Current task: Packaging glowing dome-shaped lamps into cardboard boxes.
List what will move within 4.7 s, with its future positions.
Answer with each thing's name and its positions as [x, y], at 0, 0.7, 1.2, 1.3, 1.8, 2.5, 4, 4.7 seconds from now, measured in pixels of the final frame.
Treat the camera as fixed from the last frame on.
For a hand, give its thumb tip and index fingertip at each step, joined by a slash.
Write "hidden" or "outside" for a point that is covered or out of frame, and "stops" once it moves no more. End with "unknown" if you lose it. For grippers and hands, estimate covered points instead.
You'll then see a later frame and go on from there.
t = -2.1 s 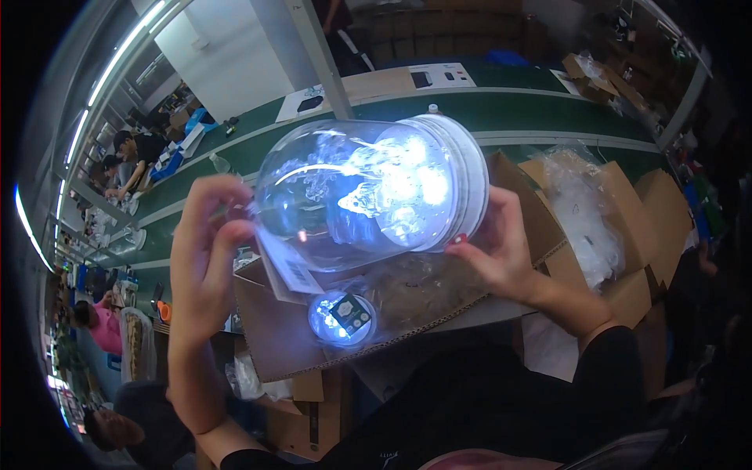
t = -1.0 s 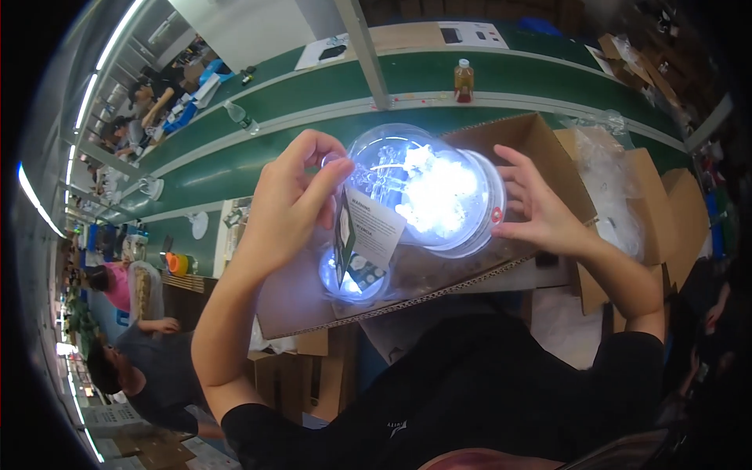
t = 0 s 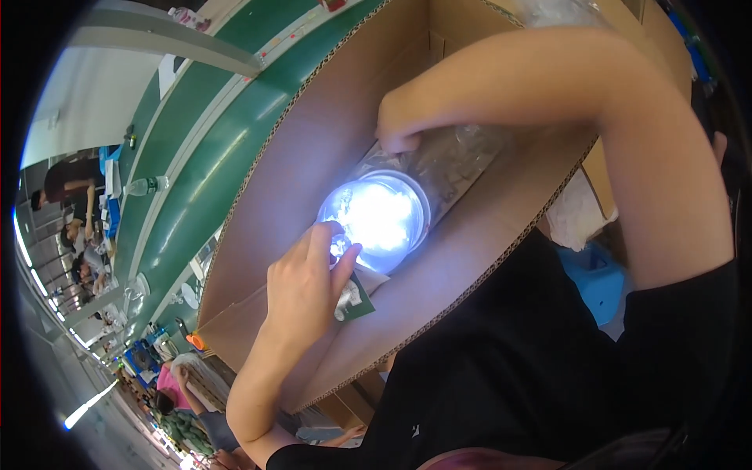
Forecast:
clear dome lamp with white base: [376, 220] [384, 225] [398, 224] [392, 227] [377, 217] [390, 206] [385, 220] [385, 220]
clear dome lamp with white base: hidden hidden [211, 282] [211, 282] [211, 282] [211, 282] [237, 261] [129, 399]
clear plastic liner: [441, 164] [425, 175] [419, 178] [412, 182] [405, 157] [416, 154] [432, 148] [432, 148]
left hand: [354, 249]/[337, 234] [380, 258]/[366, 239] [400, 271]/[391, 252] [395, 266]/[386, 248] [365, 228]/[350, 216] [387, 230]/[381, 215] [218, 266]/[209, 258] unknown
right hand: [418, 144]/[409, 149] [425, 147]/[418, 143] [425, 168]/[412, 167] [417, 165]/[396, 160] [479, 184]/[459, 175] [500, 188]/[479, 175] [494, 157]/[465, 138] [349, 388]/[256, 353]

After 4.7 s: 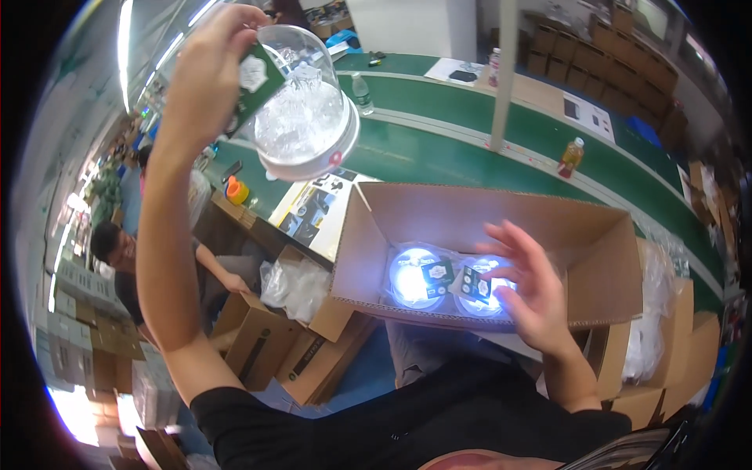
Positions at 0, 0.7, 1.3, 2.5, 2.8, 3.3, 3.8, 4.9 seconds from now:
clear dome lamp with white base: [296, 108] [552, 199] [453, 212] [579, 259] [580, 240] [551, 255] [495, 240] [569, 269]
clear plastic liner: [534, 287] [534, 287] [534, 287] [550, 302] [554, 306] [552, 275] [526, 275] [565, 311]
left hand: [248, 30]/[260, 21] [567, 117]/[574, 92] [344, 136]/[342, 116] [558, 249]/[574, 240] [569, 232]/[581, 223] [517, 219]/[518, 207] [474, 158]/[486, 147] [568, 205]/[569, 187]
right hand: [495, 291]/[506, 225] [521, 307]/[538, 271] [471, 365]/[526, 271] [576, 254]/[572, 256] [561, 281]/[558, 279] [548, 315]/[544, 313] [542, 315]/[538, 309] [559, 291]/[553, 284]

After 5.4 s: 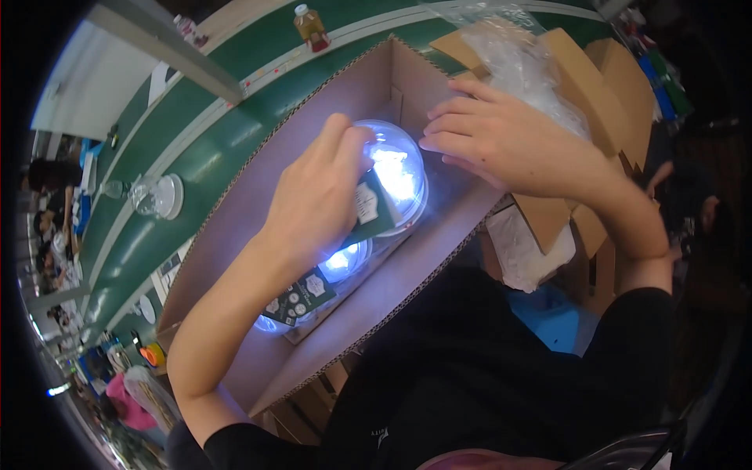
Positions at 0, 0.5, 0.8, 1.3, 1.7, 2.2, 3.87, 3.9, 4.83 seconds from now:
clear dome lamp with white base: [385, 176] [400, 171] [399, 183] [393, 196] [399, 187] [400, 194] [385, 191] stops
clear dome lamp with white base: [159, 196] [159, 196] [159, 196] [159, 196] [159, 196] [159, 196] [241, 128] [241, 126] [157, 298]
clear plastic bag: hidden [472, 16] [472, 16] [472, 16] [472, 16] [472, 16] [472, 16] [472, 16] [534, 45]
clear plastic liner: [410, 171] [397, 156] [390, 147] stops
left hand: [360, 168]/[367, 145] [394, 171]/[399, 151] [394, 184]/[392, 172] [386, 210]/[390, 190] [404, 191]/[406, 171] [349, 206]/[346, 183] [207, 131]/[213, 116] [207, 131]/[214, 117] [139, 304]/[137, 298]
right hand: [461, 165]/[444, 149] [459, 172]/[441, 165] [460, 170]/[445, 162] [462, 172]/[442, 164] [458, 167]/[437, 157] [457, 155]/[437, 152] [414, 217]/[402, 191] [429, 215]/[416, 188] [590, 23]/[593, 25]

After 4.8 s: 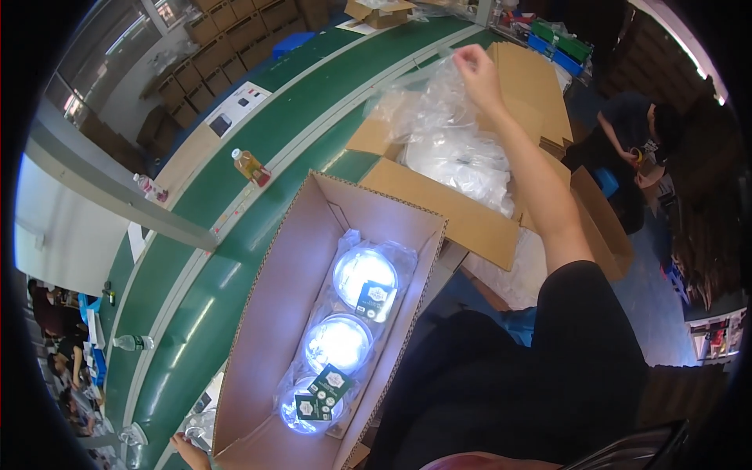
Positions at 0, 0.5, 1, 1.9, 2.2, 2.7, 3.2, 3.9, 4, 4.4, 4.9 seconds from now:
clear dome lamp with white base: [202, 429] [216, 419] [223, 415] stops
clear plastic bag: [423, 103] [381, 134] [289, 263] [236, 389] [229, 387] [308, 389] [329, 374] [348, 349] [347, 350] [340, 354] [337, 361]
left hand: [185, 437]/[182, 432] [225, 440]/[214, 435] [187, 449]/[173, 444] [221, 466]/[195, 446] outside/[208, 465] [292, 455]/[292, 448] [315, 440]/[274, 417] [308, 425]/[272, 403] [303, 426]/[274, 405] [279, 425]/[266, 413] [327, 441]/[277, 396]
right hand: [453, 56]/[458, 55] [492, 16]/[487, 5] [153, 156]/[121, 135] [305, 353]/[274, 343] [236, 321]/[234, 325] [366, 375]/[358, 350] [365, 305]/[344, 296] [389, 253]/[364, 227] [373, 261]/[349, 225] [407, 258]/[344, 245] [392, 283]/[323, 284]

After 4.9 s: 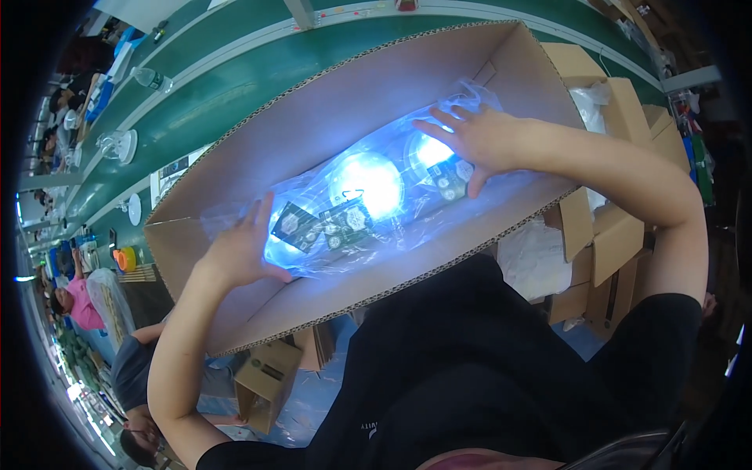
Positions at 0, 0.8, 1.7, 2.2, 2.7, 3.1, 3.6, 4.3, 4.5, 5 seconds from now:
clear plastic bag: [364, 202] [331, 222] hidden hidden hidden hidden hidden hidden hidden hidden
long open cardboard box: [364, 188] [317, 210] hidden hidden [645, 374] [601, 349] [604, 289] [589, 288] [589, 288] hidden
left hand: [278, 278]/[265, 194] [208, 274]/[205, 247] [355, 315]/[358, 316] [342, 286]/[341, 292] [343, 290]/[340, 300] [340, 296]/[341, 308] [308, 313]/[309, 307] [357, 337]/[358, 339] [368, 334]/[369, 338] [389, 311]/[388, 313]
right hand: [479, 176]/[419, 119] [432, 303]/[418, 258] unknown

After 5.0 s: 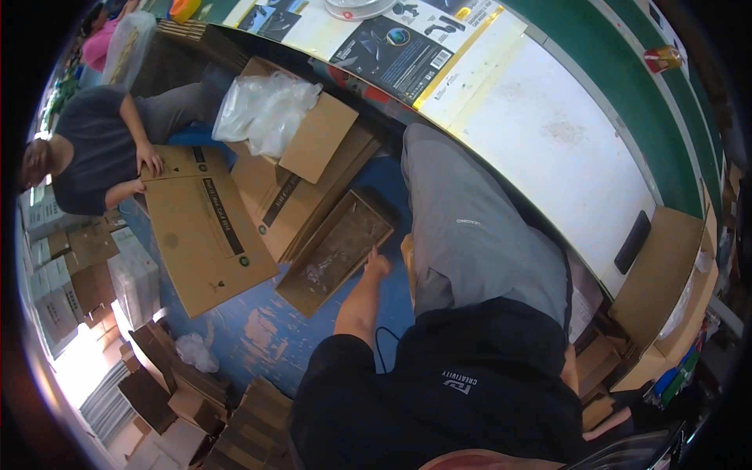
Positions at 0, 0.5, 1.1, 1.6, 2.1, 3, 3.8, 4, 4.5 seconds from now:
clear dome lamp with white base: outside outside outside outside outside outside [521, 21] [527, 30] [547, 41]
long open cardboard box: [336, 253] [322, 261] [332, 260] [242, 300] [664, 52] [705, 219] [636, 166] [639, 156] [642, 147]
left hand: [381, 271]/[375, 272] [377, 266]/[371, 260] [313, 301]/[304, 302] [223, 355]/[222, 367] unknown
right hand: [562, 358]/[560, 353] [564, 320]/[566, 309] [563, 283]/[563, 277] [546, 220]/[537, 192] unknown

